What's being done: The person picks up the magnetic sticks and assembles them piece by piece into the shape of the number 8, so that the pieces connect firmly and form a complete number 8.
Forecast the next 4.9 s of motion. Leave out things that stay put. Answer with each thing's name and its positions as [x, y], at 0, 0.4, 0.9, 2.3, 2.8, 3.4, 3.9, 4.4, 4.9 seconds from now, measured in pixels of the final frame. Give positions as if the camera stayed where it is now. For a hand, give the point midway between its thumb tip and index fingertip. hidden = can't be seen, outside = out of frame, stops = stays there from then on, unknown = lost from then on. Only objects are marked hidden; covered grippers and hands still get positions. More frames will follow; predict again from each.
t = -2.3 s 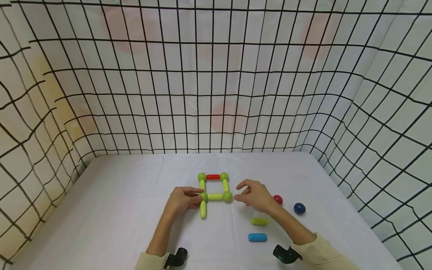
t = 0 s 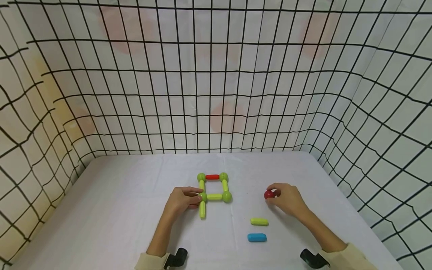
lime green magnetic stick: [203, 210] [203, 210] [203, 210] [203, 210] [203, 210] [203, 210] [203, 205] [204, 200] [203, 200]
red magnetic ball: [269, 195] [256, 191] [233, 196] [205, 221] [203, 221] [203, 221] [204, 218] [204, 212] [202, 212]
right hand: [270, 195] [257, 191] [234, 196] [208, 222] [207, 221] [207, 221] [208, 219] [208, 212] [206, 212]

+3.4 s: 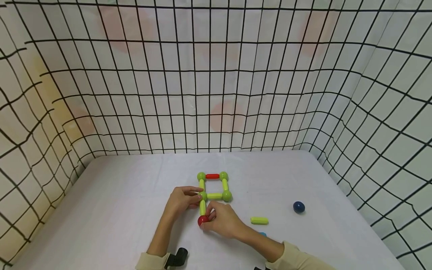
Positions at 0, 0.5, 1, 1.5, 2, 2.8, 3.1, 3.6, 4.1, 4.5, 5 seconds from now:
lime green magnetic stick: [203, 208] [203, 205] [204, 199] stops
red magnetic ball: [203, 221] [204, 218] [204, 212] stops
left hand: [206, 194] [206, 192] [204, 189] [204, 189] [204, 204] [205, 207] stops
right hand: [207, 221] [208, 218] [207, 212] [205, 211] [206, 212] [212, 210] [226, 204] [251, 209] [260, 219] stops

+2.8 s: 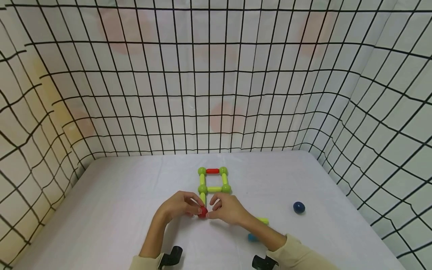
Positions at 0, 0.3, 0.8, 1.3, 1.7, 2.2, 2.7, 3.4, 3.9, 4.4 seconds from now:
lime green magnetic stick: [263, 221] [263, 221] [263, 221] [259, 221] [259, 221] [259, 221] [249, 216] [228, 214] [220, 213] [215, 213]
right hand: [212, 210] [226, 205] [251, 209] [260, 220] [262, 222] [262, 221] [251, 217] [230, 216] [222, 215] [219, 214]

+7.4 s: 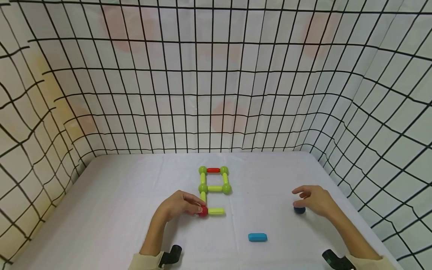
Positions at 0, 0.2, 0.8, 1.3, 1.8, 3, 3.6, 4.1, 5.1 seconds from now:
dark blue magnetic ball: [300, 208] [300, 208] [298, 208] [298, 208] [283, 205] [242, 209] [231, 211] stops
right hand: [296, 198] [298, 201] [300, 207] [299, 207] [283, 204] [242, 209] [232, 212] stops

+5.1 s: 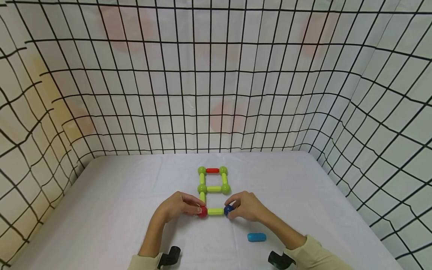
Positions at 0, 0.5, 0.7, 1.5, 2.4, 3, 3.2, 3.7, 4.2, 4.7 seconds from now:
light blue magnetic stick: [257, 237] [257, 237] [257, 237] [255, 237] [250, 224] [244, 201] [242, 198] [232, 196] [229, 196] [228, 197]
right hand: [229, 211] [237, 210] [243, 214] [257, 236] [252, 224] [245, 202] [242, 197] [234, 194] [229, 194] [230, 195]

